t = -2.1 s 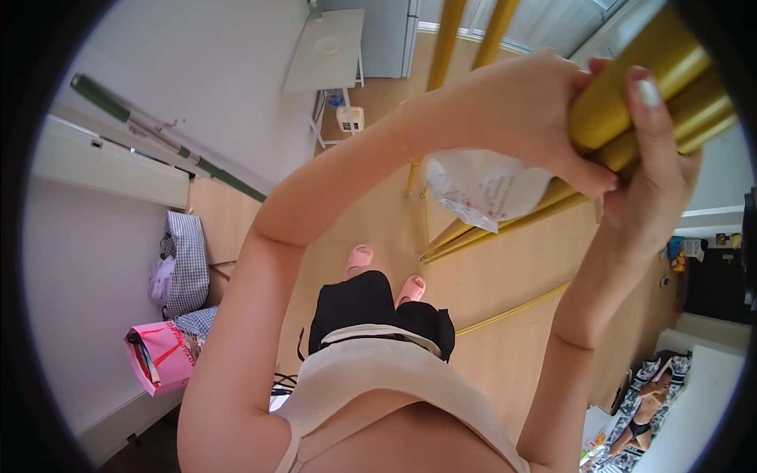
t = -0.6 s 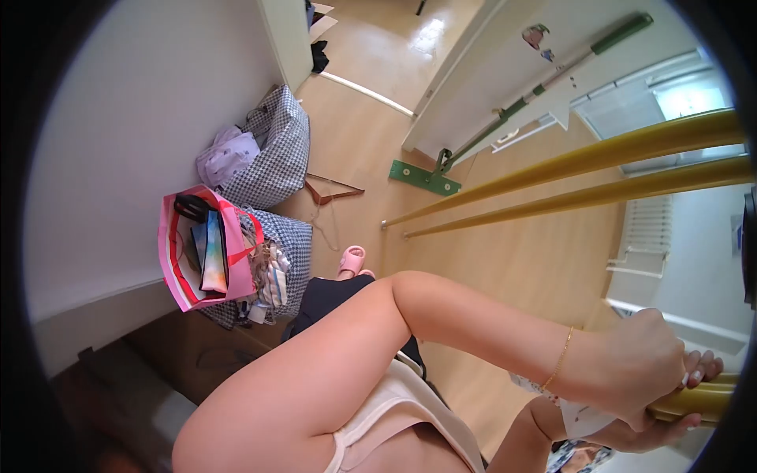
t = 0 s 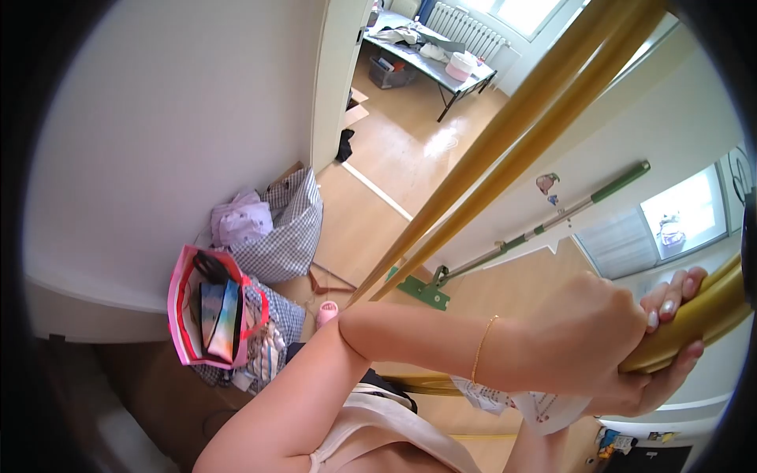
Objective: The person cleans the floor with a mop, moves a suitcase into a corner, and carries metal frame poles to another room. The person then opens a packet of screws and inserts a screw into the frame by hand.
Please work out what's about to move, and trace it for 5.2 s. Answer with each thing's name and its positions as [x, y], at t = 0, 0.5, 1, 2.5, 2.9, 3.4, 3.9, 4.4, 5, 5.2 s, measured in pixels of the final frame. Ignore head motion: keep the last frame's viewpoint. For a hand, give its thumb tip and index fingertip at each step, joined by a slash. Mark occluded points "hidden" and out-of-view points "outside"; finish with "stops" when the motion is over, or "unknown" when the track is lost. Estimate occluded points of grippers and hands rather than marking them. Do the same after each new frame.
gold arched metal frame: [591, 225] [536, 69] [508, 30] [528, 31] [544, 42] [552, 56] [555, 64] [556, 66] [551, 65] [547, 61]
gold arched metal frame: [603, 242] [556, 127] [521, 62] [541, 59] [550, 68] [557, 80] [561, 88] stops
pair of straight gold poles: [674, 349] [594, 90] [539, 42] [539, 34] [554, 47] [561, 61] [562, 68] stops
white packet of screws: [526, 404] [510, 118] [486, 56] [517, 35] [534, 45] [539, 61] [539, 68] [540, 70] [539, 68] [535, 63]
left hand: [647, 364]/[599, 343] [581, 107]/[547, 93] [522, 52]/[515, 46] [532, 37]/[528, 36] [548, 48]/[544, 48] [553, 64]/[549, 63] [553, 70]/[550, 71] [554, 72]/[552, 73] [553, 69]/[549, 70] [548, 66]/[545, 65]
right hand: [696, 341]/[688, 282] [593, 54]/[586, 59] [529, 18]/[535, 22] [536, 28]/[541, 31] [551, 41]/[554, 44] [556, 55]/[558, 57] [556, 64]/[558, 67] [559, 64]/[566, 69] [563, 68]/[566, 70] [564, 68]/[566, 70]

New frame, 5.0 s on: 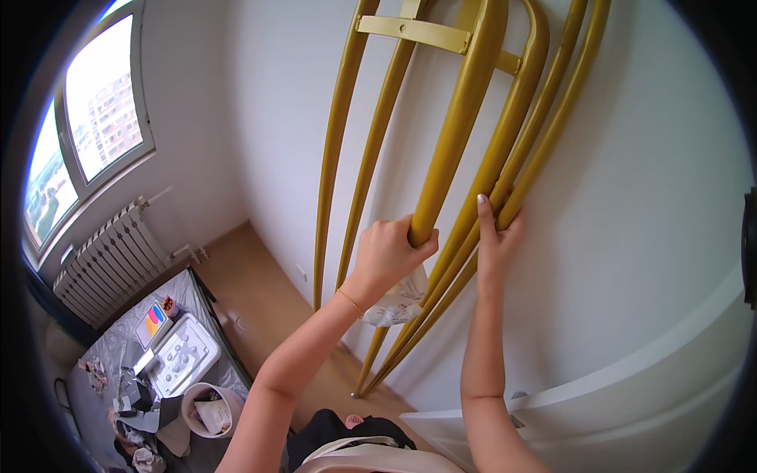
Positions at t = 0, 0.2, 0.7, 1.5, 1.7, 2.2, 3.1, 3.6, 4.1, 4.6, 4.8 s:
gold arched metal frame: [378, 207] [359, 223] [318, 245] [219, 203] [204, 175] [202, 127] [204, 100] [206, 101] [198, 106] [191, 113] [191, 112]
gold arched metal frame: [426, 201] [282, 201] stops
pair of straight gold poles: [503, 207] [511, 208] [515, 227] [377, 225] [292, 190] [272, 164] [226, 129] [216, 111] [226, 102] [233, 97] [230, 97]
white packet of screws: [396, 300] [378, 314] [359, 336] [199, 250] [174, 207] [177, 146] [186, 107] [186, 102] [183, 110] [175, 118] [176, 117]
left hand: [432, 234]/[412, 244] [408, 248]/[388, 255] [365, 264]/[347, 247] [211, 202]/[206, 193] [192, 169]/[189, 163] [189, 116]/[189, 112] [196, 95]/[196, 92] [196, 91]/[198, 87] [189, 92]/[189, 90] [177, 100]/[177, 98] [178, 98]/[177, 98]
right hand: [490, 197]/[499, 189] [500, 196]/[505, 193] [506, 209]/[503, 203] [395, 174]/[394, 172] [302, 157]/[312, 155] [281, 147]/[286, 148] [231, 92]/[227, 97] [216, 88]/[219, 89] [224, 84]/[231, 84] [234, 82]/[236, 81] [230, 80]/[234, 82]

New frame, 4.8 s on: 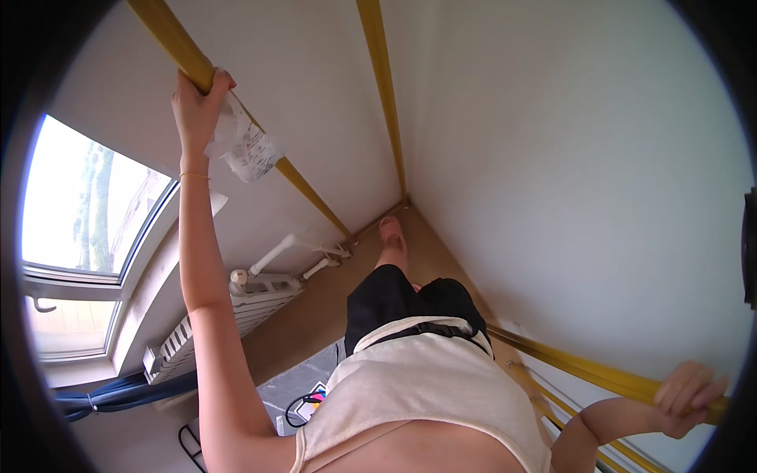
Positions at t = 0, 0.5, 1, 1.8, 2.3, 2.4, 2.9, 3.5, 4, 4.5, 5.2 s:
gold arched metal frame: [296, 89] [268, 30] [262, 12] [267, 28] [320, 94] [378, 215] stops
pair of straight gold poles: [656, 393] [687, 338] [730, 269] [373, 153] [361, 267] [360, 267] [359, 278] [406, 291] [443, 302] [441, 277] [444, 269]
white packet of screws: [245, 144] [231, 136] [238, 157] [249, 176] [256, 226] [258, 228] [311, 208] [331, 289] [373, 300] [380, 267] [380, 256]
left hand: [219, 70]/[213, 70] [221, 65]/[199, 84] [235, 96]/[213, 114] [245, 118]/[233, 129] [269, 152]/[270, 149] [269, 153]/[272, 149] [316, 164]/[317, 162] [341, 260]/[339, 264] [365, 277]/[366, 283] [366, 254]/[373, 260] [366, 248]/[374, 254]
right hand: [693, 418]/[695, 403] [712, 344]/[701, 327] [736, 264]/[715, 270] [400, 268]/[410, 263] [363, 274]/[361, 255] [356, 272]/[356, 254] [350, 278]/[355, 263] [419, 307]/[422, 298] [448, 316]/[453, 304] [441, 286]/[446, 278] [442, 276]/[446, 268]

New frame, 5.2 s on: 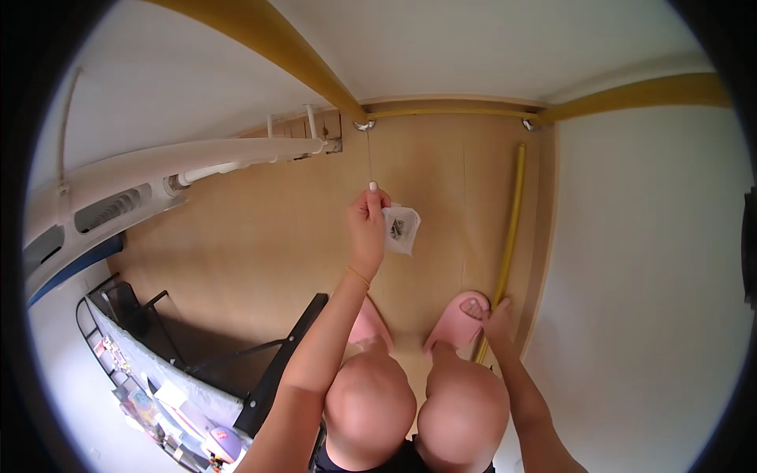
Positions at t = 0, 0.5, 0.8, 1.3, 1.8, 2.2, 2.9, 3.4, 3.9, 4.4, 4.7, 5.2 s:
pair of straight gold poles: [499, 290] [509, 251] stops
white packet of screws: [400, 228] [410, 226] [430, 207] [440, 207] [423, 194] [401, 186] [348, 200] [322, 201] stops
single silver screw: hidden hidden hidden hidden hidden hidden hidden hidden [372, 180] [382, 168] [430, 102] [412, 106]
left hand: [371, 183]/[385, 208] [410, 180]/[406, 183] [401, 184]/[401, 179] [407, 190]/[403, 190] [391, 175]/[384, 180] [369, 178]/[362, 180] [323, 205]/[316, 205] [290, 209]/[277, 201] [338, 217]/[332, 207] [365, 192]/[366, 185] [402, 131]/[408, 128] [404, 110]/[412, 112]
right hand: [488, 305]/[505, 296] [421, 229]/[410, 220] [443, 212]/[438, 210] [459, 218]/[451, 205] [449, 204]/[444, 195] [441, 194]/[435, 181] [376, 191]/[369, 183] [372, 180]/[361, 167] [382, 179]/[372, 165] [387, 167]/[387, 166] [431, 101]/[428, 96] [420, 105]/[422, 100]

